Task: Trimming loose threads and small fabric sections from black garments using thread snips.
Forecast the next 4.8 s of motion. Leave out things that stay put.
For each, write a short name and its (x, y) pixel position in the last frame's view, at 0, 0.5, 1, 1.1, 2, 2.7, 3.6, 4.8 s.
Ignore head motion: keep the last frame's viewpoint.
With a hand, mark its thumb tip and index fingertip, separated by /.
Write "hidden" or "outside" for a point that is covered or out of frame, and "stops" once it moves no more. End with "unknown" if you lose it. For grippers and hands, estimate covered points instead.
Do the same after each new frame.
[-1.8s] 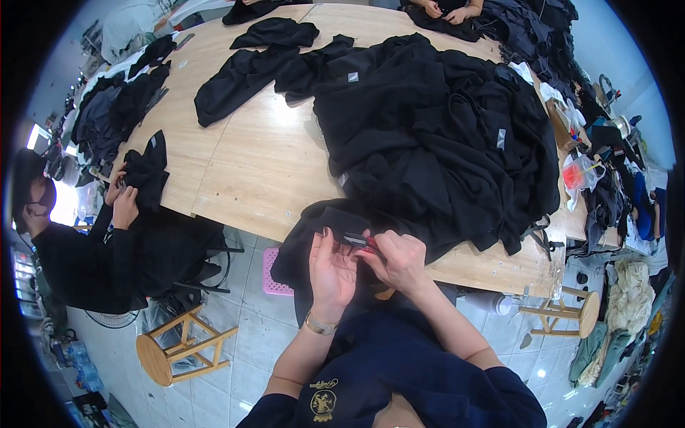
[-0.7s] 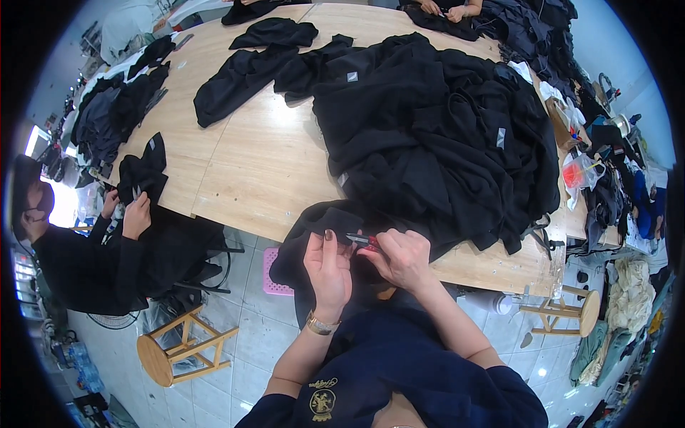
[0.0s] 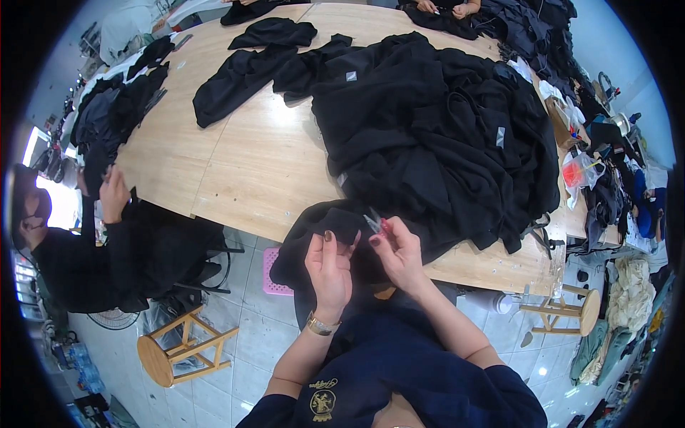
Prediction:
red thread snips: (379, 225) (341, 300) (364, 245) (361, 245) (361, 245) (361, 242) (371, 237) (366, 248)
left hand: (327, 235)/(337, 223) (314, 228)/(332, 220) (314, 228)/(331, 221) (316, 229)/(332, 222) (321, 232)/(333, 225) stops
right hand: (360, 244)/(375, 238) (344, 298)/(351, 288) (356, 257)/(378, 254) (356, 258)/(377, 254) (357, 256)/(378, 253) (359, 254)/(379, 250) (361, 247)/(378, 244) (355, 260)/(370, 247)

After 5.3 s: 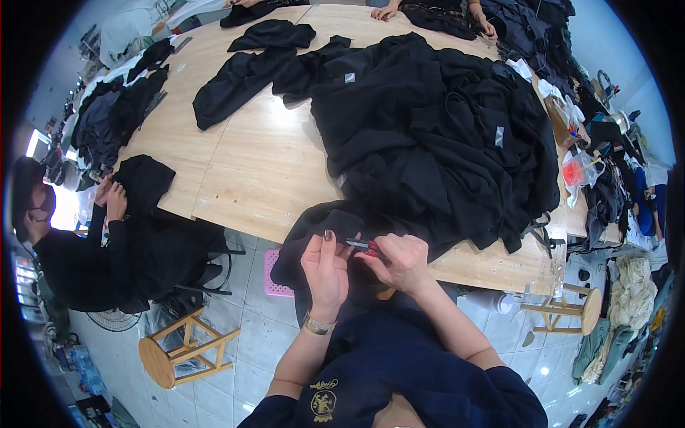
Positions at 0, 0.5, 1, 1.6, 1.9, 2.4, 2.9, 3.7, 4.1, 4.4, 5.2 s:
red thread snips: (365, 245) (363, 245) (363, 245) (375, 236) (370, 237) (374, 235) (369, 237) (363, 238) (361, 245) (360, 245) (375, 233)
left hand: (325, 234)/(339, 229) (326, 235)/(339, 230) (324, 234)/(338, 229) (318, 229)/(329, 219) (317, 231)/(331, 221) (318, 233)/(335, 223) unknown
right hand: (361, 256)/(380, 251) (358, 256)/(377, 251) (359, 258)/(378, 251) (366, 241)/(382, 240) (362, 244)/(381, 243) (360, 244)/(378, 241) (361, 245)/(379, 243) (355, 250)/(375, 245) (356, 257)/(378, 258) (354, 256)/(376, 256) (361, 245)/(379, 246)

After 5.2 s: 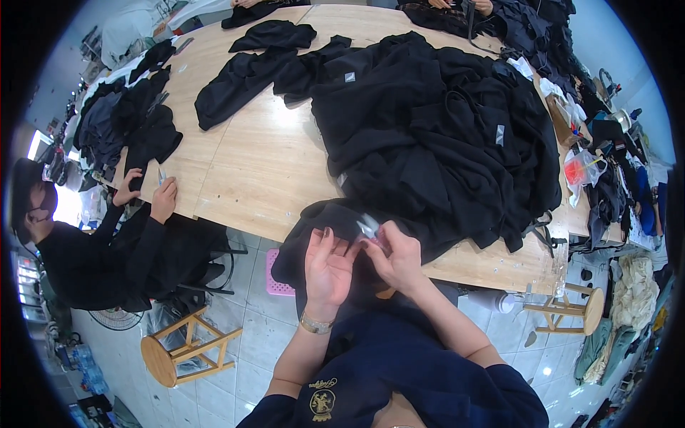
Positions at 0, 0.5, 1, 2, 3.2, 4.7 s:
red thread snips: (375, 232) (394, 205) (405, 197) (400, 191) (445, 187) (372, 247)
black garment: (329, 225) (339, 235) (361, 256) (340, 227) (350, 239) (346, 236)
left hand: (326, 231)/(332, 219) (336, 232)/(342, 220) (355, 228)/(353, 224) (367, 228)/(370, 219) (352, 225)/(351, 214) (337, 212)/(340, 239)
right hand: (361, 244)/(379, 245) (370, 224)/(379, 216) (391, 232)/(401, 219) (385, 217)/(393, 209) (420, 191)/(429, 198) (368, 257)/(389, 252)

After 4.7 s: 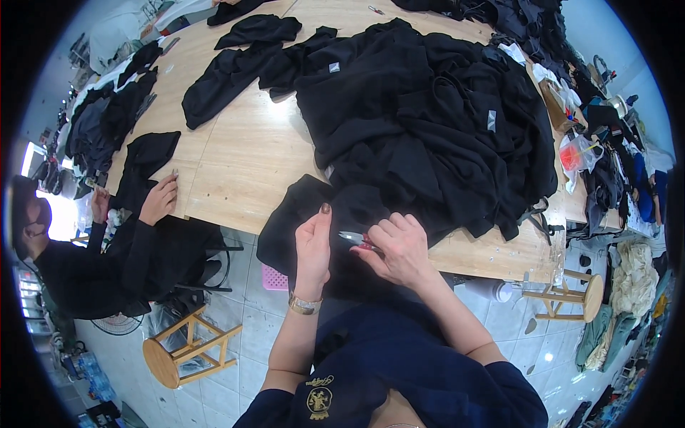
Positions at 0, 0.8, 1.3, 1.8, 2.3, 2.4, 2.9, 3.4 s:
red thread snips: (361, 240) (361, 239) (361, 246) (365, 246) (368, 233) (387, 208) (396, 196) (360, 213)
black garment: (334, 230) (337, 230) (338, 231) (339, 232) (338, 231) (339, 230) (330, 219) (323, 221)
right hand: (357, 250)/(379, 245) (361, 250)/(380, 241) (357, 258)/(376, 248) (365, 259)/(378, 245) (366, 246)/(380, 236) (380, 218)/(391, 220) (374, 213)/(388, 206) (347, 234)/(360, 217)

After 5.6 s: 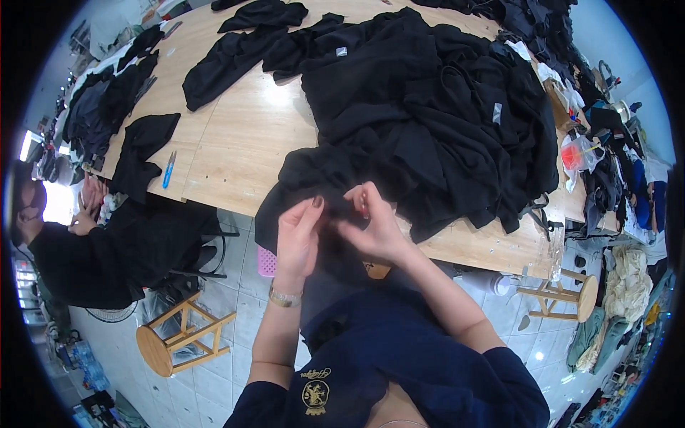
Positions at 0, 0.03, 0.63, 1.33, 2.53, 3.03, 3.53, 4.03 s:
red thread snips: (363, 201) (362, 197) (436, 161) (392, 194) (371, 201) (372, 201) (370, 204) hidden
black garment: (326, 203) (329, 200) (339, 184) stops
left hand: (318, 201)/(326, 193) (318, 197)/(327, 186) (330, 201)/(329, 199) (327, 179)/(331, 180) (331, 186)/(331, 190) stops
right hand: (340, 220)/(366, 199) (336, 214)/(359, 198) (403, 165)/(421, 165) (364, 192)/(372, 186) (364, 209)/(379, 204) stops

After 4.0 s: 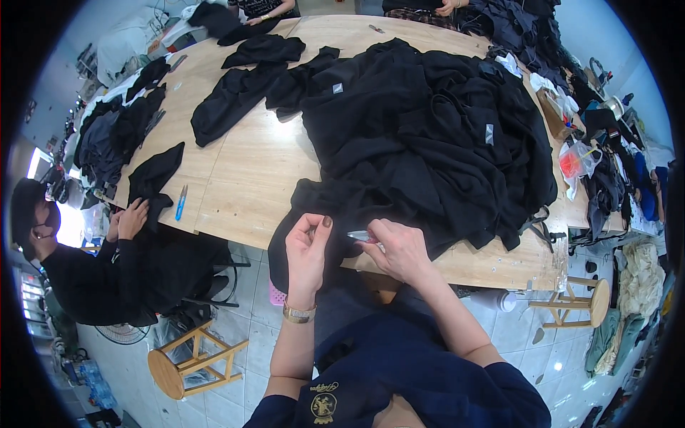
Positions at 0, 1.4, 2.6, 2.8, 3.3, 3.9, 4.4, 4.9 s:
red thread snips: hidden (366, 236) (375, 215) (373, 220) (375, 219) (396, 218) (388, 220) (390, 222)
left hand: (329, 218)/(329, 223) (325, 220)/(326, 224) (334, 227)/(333, 231) (331, 231)/(329, 231) (334, 229)/(332, 233) (332, 229)/(330, 233) (341, 238)/(337, 234) (331, 230)/(329, 232)

